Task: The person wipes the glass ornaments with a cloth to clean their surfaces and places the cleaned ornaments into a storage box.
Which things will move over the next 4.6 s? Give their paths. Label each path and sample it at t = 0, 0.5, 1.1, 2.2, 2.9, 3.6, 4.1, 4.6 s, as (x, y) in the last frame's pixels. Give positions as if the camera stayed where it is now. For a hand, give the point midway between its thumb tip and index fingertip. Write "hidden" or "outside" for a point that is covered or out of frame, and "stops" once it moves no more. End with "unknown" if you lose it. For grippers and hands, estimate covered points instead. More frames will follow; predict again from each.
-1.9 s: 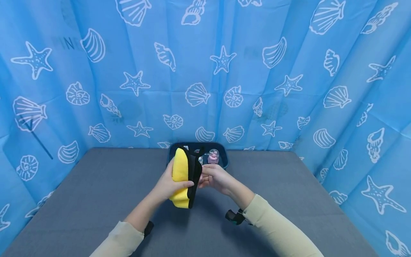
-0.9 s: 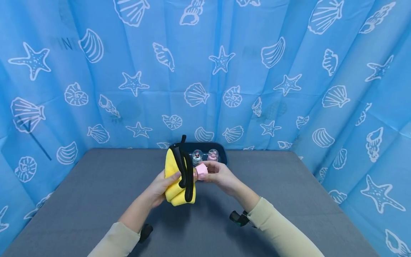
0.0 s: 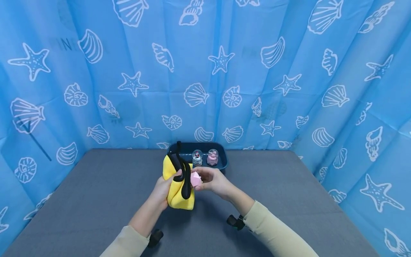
yellow cloth with black trim: (179, 181) (173, 175) (180, 179) (184, 181) (181, 179) (180, 180) (178, 179) (183, 182)
glass globe with pink faceted base: (195, 179) (198, 173) (199, 176) (200, 174) (198, 171) (195, 177) (196, 173) (196, 172)
left hand: (185, 172) (178, 167) (188, 176) (189, 176) (186, 172) (184, 172) (181, 170) (189, 180)
right hand: (196, 178) (205, 169) (202, 172) (200, 175) (202, 170) (196, 176) (202, 171) (200, 168)

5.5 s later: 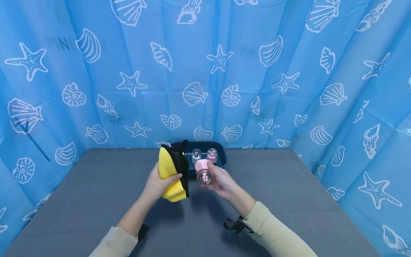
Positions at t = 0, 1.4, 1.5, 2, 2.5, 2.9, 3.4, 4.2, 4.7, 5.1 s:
yellow cloth with black trim: (173, 172) (182, 183) (182, 183) (181, 182) (176, 182) (181, 184) (176, 182) (180, 181) (182, 179) (180, 177)
glass globe with pink faceted base: (204, 173) (192, 170) (191, 170) (189, 173) (194, 174) (193, 179) (193, 178) (193, 176) (196, 176) (193, 173)
left hand: (180, 169) (179, 169) (182, 169) (186, 171) (178, 169) (188, 176) (180, 170) (182, 169) stops
right hand: (209, 162) (194, 169) (193, 169) (190, 171) (196, 173) (193, 178) (196, 179) (193, 177) (195, 174) (194, 172)

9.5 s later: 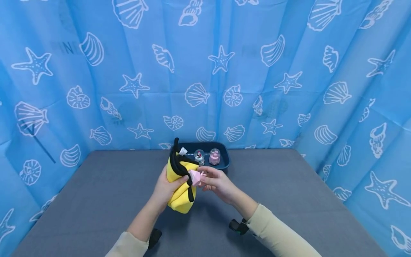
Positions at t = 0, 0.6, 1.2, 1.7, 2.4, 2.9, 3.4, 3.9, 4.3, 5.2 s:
yellow cloth with black trim: (182, 183) (182, 180) (181, 179) (180, 180) (181, 182) (185, 186) (186, 183) (183, 182) (186, 183) (166, 184)
glass globe with pink faceted base: (198, 178) (200, 176) (199, 178) (200, 177) (201, 177) (203, 177) (200, 171) (201, 176) (199, 171) (198, 166)
left hand: (187, 170) (186, 170) (185, 170) (184, 171) (185, 171) (188, 173) (191, 173) (188, 174) (190, 175) (165, 170)
right hand: (202, 173) (205, 172) (204, 174) (205, 172) (207, 169) (208, 169) (206, 166) (205, 168) (206, 166) (202, 158)

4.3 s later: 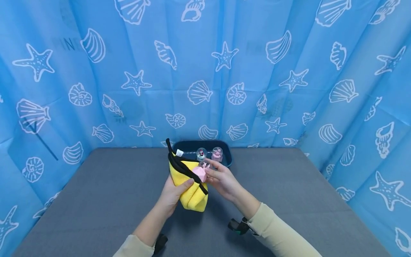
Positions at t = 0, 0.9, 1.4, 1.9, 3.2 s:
yellow cloth with black trim: (188, 182) (168, 183) (159, 184) (155, 185) hidden
glass globe with pink faceted base: (202, 171) (200, 165) (196, 154) (190, 155) hidden
left hand: (192, 174) (167, 169) (159, 169) (155, 171) unknown
right hand: (209, 165) (205, 157) (201, 148) (194, 151) unknown

